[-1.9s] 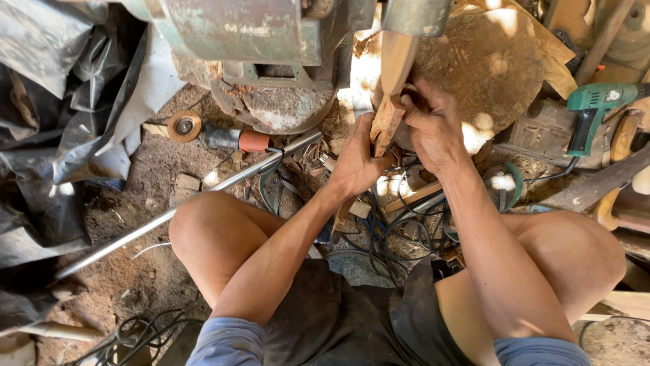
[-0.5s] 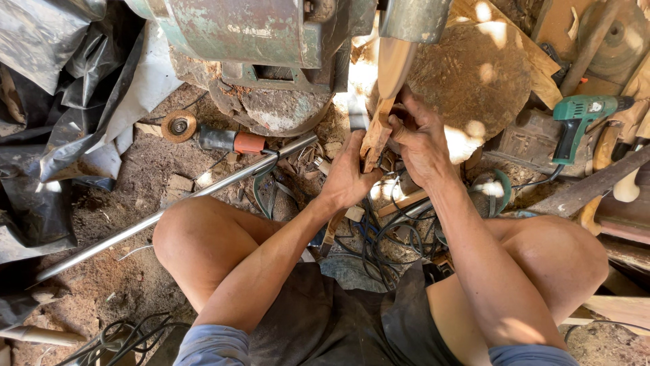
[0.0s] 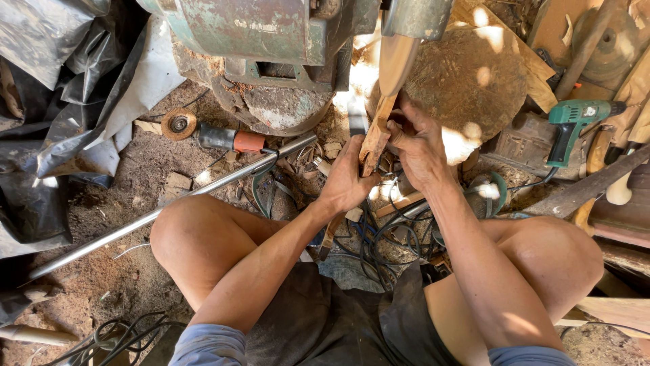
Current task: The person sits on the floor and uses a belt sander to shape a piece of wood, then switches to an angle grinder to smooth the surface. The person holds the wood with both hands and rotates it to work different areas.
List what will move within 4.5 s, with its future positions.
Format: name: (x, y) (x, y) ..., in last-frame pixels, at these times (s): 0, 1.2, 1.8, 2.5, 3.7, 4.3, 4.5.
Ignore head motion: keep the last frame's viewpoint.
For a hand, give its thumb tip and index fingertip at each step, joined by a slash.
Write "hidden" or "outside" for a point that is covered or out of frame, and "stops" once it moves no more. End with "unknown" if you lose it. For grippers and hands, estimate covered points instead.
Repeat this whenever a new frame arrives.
carved wooden piece: (372, 150) (391, 134) (384, 139) (376, 149) (403, 130) (395, 141) (393, 144)
left hand: (378, 181)/(369, 143) (394, 158)/(385, 115) (386, 167)/(379, 124) (379, 177)/(370, 140) (398, 151)/(386, 111) (391, 162)/(377, 126) (388, 165)/(374, 129)
right hand: (388, 123)/(388, 96) (419, 90)/(425, 56) (404, 98)/(411, 66) (397, 112)/(400, 89) (437, 87)/(432, 62) (427, 98)/(418, 84) (423, 104)/(414, 91)

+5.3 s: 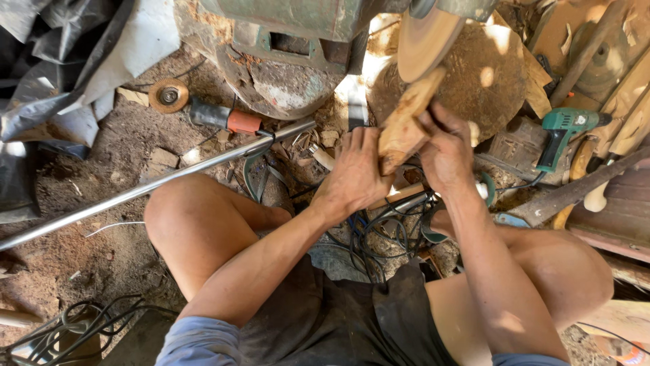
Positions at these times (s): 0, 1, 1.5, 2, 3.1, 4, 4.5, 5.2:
carved wooden piece: (392, 148) (397, 127) (388, 137) (382, 145) (392, 125) (382, 133) (378, 151) (402, 125)
left hand: (389, 171)/(379, 138) (388, 153)/(378, 114) (378, 159)/(370, 126) (375, 172)/(365, 134) (390, 154)/(381, 112) (378, 166)/(371, 129) (372, 180)/(367, 151) (394, 149)/(386, 106)
right hand: (424, 115)/(417, 98) (430, 88)/(424, 71) (415, 100)/(412, 81) (408, 114)/(403, 100) (421, 86)/(422, 59) (409, 98)/(409, 76) (401, 120)/(395, 112) (440, 97)/(443, 64)

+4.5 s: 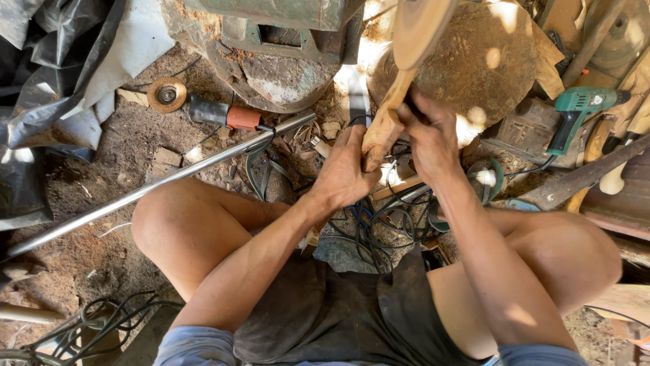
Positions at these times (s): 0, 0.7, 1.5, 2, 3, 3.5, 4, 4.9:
carved wooden piece: (378, 144) (401, 116) (403, 140) (457, 132) (439, 46) (429, 46) (425, 56) (444, 20)
left hand: (374, 174)/(367, 145) (394, 141)/(383, 97) (395, 177)/(401, 123) (410, 153)/(459, 133) (395, 77)/(404, 73) (387, 71)/(400, 65) (389, 66)/(400, 63) (412, 67)/(421, 65)
right hand: (400, 110)/(393, 102) (439, 84)/(441, 48) (465, 118)/(438, 103) (499, 107)/(449, 98) outside unknown

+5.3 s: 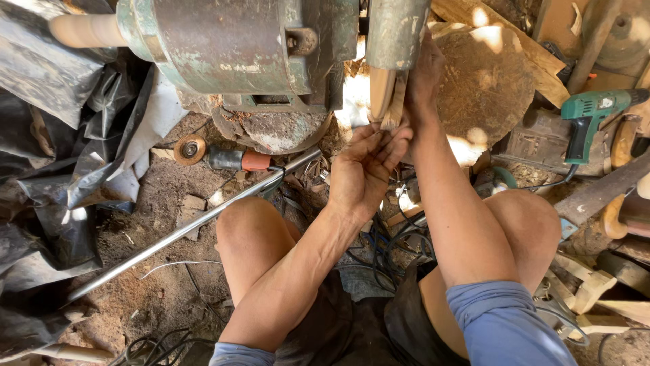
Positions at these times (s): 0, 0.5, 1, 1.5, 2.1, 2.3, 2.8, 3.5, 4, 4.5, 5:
carved wooden piece: (401, 83) (391, 83) (388, 90) (389, 90) (388, 91) (386, 93) (437, 69) (405, 96) (400, 97) (398, 101) (392, 99)
left hand: (376, 129)/(387, 117) (382, 117)/(391, 98) (378, 123)/(379, 115) (370, 124)/(380, 114) (365, 136)/(373, 133) (361, 144)/(372, 140) (412, 168)/(421, 163) (382, 122)/(387, 113) (381, 111)/(389, 101) (374, 117)/(377, 113) (370, 125)/(375, 119)
right hand: (427, 37)/(402, 34) (401, 33)/(386, 48) (402, 29)/(386, 42) (400, 27)/(384, 31) (396, 43)/(398, 25) (394, 47)/(392, 33) (447, 66)/(427, 66) (415, 31)/(400, 44) (407, 35)/(395, 47) (407, 36)/(396, 50) (405, 45)/(395, 60)

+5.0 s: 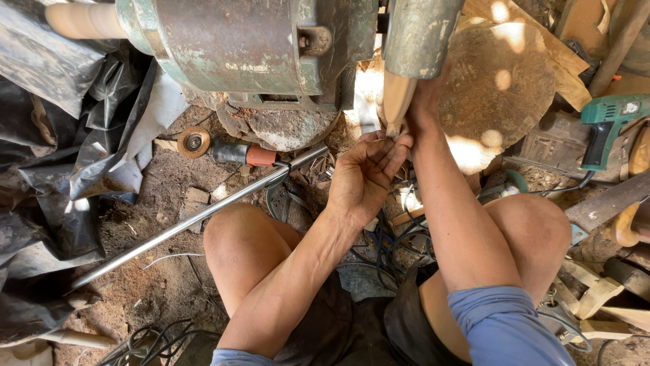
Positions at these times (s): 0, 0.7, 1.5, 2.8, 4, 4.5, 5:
carved wooden piece: (404, 104) (404, 114) (414, 106) (402, 113) (404, 112) (397, 122) (483, 116)
left hand: (380, 134)/(386, 127) (378, 151)/(384, 145) (393, 129)/(404, 112) (373, 157)/(379, 154) (401, 158)/(399, 155) (401, 170)/(401, 165) (428, 224)/(417, 200)
right hand: (422, 45)/(409, 59) (425, 54)/(409, 74) (425, 35)/(412, 45) (425, 51)/(411, 67) (436, 65)/(413, 66) (422, 76)/(402, 72) (523, 118)/(469, 103)

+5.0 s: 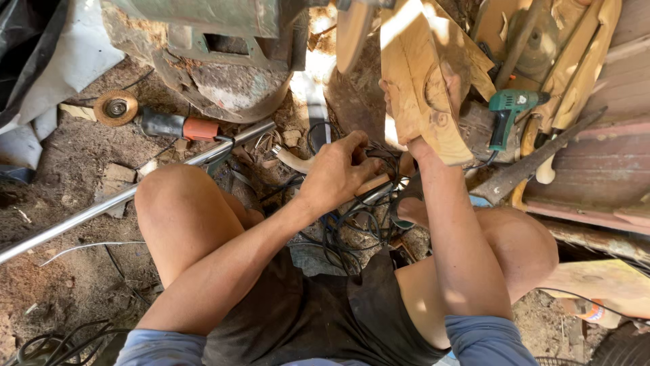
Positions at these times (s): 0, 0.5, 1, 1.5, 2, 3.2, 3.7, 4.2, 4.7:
carved wooden piece: (416, 66) (389, 161) (399, 145) (374, 131) (353, 121) (334, 124) (330, 126) (327, 134) (326, 139)
left hand: (375, 166)/(365, 148) (374, 191)/(404, 141) (412, 184)/(370, 129) (400, 161)/(356, 117) (364, 155)/(331, 97) (347, 151)/(325, 109) (345, 152)/(327, 116) (339, 159)/(323, 121) (338, 165)/(320, 129)
right hand: (447, 63)/(404, 57) (418, 128)/(399, 127) (453, 128)/(436, 100) (410, 111)/(398, 77) (389, 73)/(366, 49) (352, 84)/(341, 58) (350, 90)/(339, 69) (344, 99)/(335, 84) (344, 105)/(334, 85)

